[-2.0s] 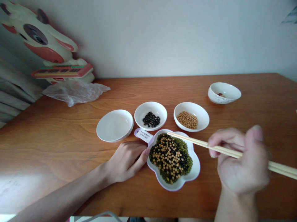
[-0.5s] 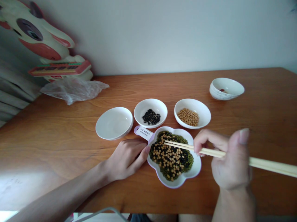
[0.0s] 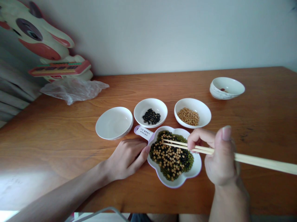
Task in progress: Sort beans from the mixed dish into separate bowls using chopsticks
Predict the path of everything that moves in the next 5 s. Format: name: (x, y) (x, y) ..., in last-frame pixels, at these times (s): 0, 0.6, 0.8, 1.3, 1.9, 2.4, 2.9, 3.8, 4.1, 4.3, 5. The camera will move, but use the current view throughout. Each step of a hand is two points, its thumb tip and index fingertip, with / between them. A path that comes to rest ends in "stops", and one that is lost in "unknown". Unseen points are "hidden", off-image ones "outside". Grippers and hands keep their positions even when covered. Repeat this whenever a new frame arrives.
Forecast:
pair of wooden chopsticks: (230, 155) (230, 156) (232, 156) (239, 142) (233, 148) (229, 154) (228, 154) (231, 155) (229, 154) (230, 154) (233, 155)
right hand: (223, 129)/(192, 154) (225, 130)/(193, 156) (252, 132)/(201, 157) outside/(243, 142) outside/(225, 150) (224, 130)/(192, 152) (222, 128)/(190, 152) (226, 128)/(194, 153) (222, 128)/(191, 152) (220, 127)/(192, 153) (232, 128)/(195, 153)

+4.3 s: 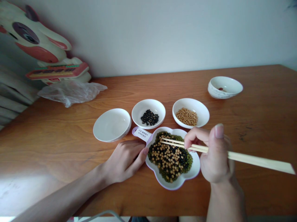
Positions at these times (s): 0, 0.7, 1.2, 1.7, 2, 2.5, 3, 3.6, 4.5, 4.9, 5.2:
pair of wooden chopsticks: (226, 155) (230, 155) (227, 155) (226, 151) (226, 150) (223, 152) (225, 152) (227, 149) (225, 140) (220, 142) (215, 144)
right hand: (215, 127)/(189, 154) (227, 129)/(192, 154) (219, 129)/(189, 153) (217, 124)/(189, 151) (218, 123)/(189, 150) (211, 126)/(187, 151) (214, 125)/(188, 152) (207, 136)/(206, 148) (216, 127)/(193, 141) (194, 131)/(188, 143) (181, 132)/(178, 144)

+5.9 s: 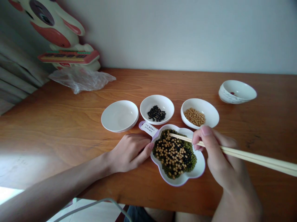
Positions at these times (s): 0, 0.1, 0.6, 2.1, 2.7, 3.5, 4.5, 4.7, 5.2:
pair of wooden chopsticks: (233, 152) (233, 152) (231, 154) (235, 156) (237, 154) (261, 151) (231, 158) (231, 157) (230, 152)
right hand: (201, 131)/(196, 147) (207, 131)/(196, 146) (211, 131)/(195, 149) (210, 129)/(193, 148) (210, 128)/(193, 145) outside/(241, 134) (216, 131)/(189, 150) (217, 131)/(188, 149) (215, 127)/(189, 146)

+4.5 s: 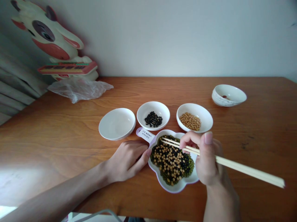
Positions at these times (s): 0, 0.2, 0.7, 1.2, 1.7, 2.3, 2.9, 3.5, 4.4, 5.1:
pair of wooden chopsticks: (222, 161) (221, 161) (221, 156) (220, 159) (220, 160) (219, 160) (219, 158) (248, 151) (247, 166) (231, 159)
right hand: (206, 136)/(184, 155) (207, 136)/(184, 154) (206, 132)/(184, 151) (203, 133)/(182, 152) (202, 133)/(181, 153) (199, 135)/(181, 153) (202, 133)/(181, 153) outside/(239, 143) (238, 139)/(204, 156) (225, 133)/(197, 151)

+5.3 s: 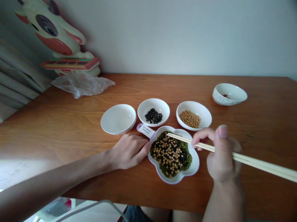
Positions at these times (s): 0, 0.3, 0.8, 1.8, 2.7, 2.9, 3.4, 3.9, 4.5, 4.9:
pair of wooden chopsticks: (232, 155) (241, 159) (199, 161) (191, 156) (188, 159) (187, 157) (191, 151) (218, 140) (281, 161) (258, 145)
right hand: (220, 128)/(194, 147) (226, 130)/(195, 151) (199, 140)/(177, 163) (195, 136)/(176, 161) (180, 139)/(171, 162) (181, 135)/(170, 161) (194, 126)/(176, 152) (274, 143)/(223, 145) outside/(242, 133) (265, 119)/(238, 135)

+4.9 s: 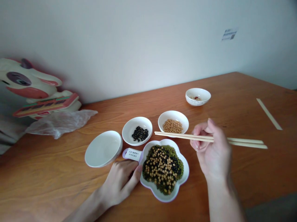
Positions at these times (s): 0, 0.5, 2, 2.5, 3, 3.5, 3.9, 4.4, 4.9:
pair of wooden chopsticks: (211, 139) (210, 151) (210, 159) (200, 162) (195, 164) (196, 162) (195, 160) (195, 162) (193, 160)
right hand: (209, 118)/(198, 135) (197, 130)/(182, 160) (204, 137)/(199, 165) (198, 137)/(191, 170) (181, 144)/(183, 170) (174, 145)/(181, 169) (174, 143)/(178, 168) stops

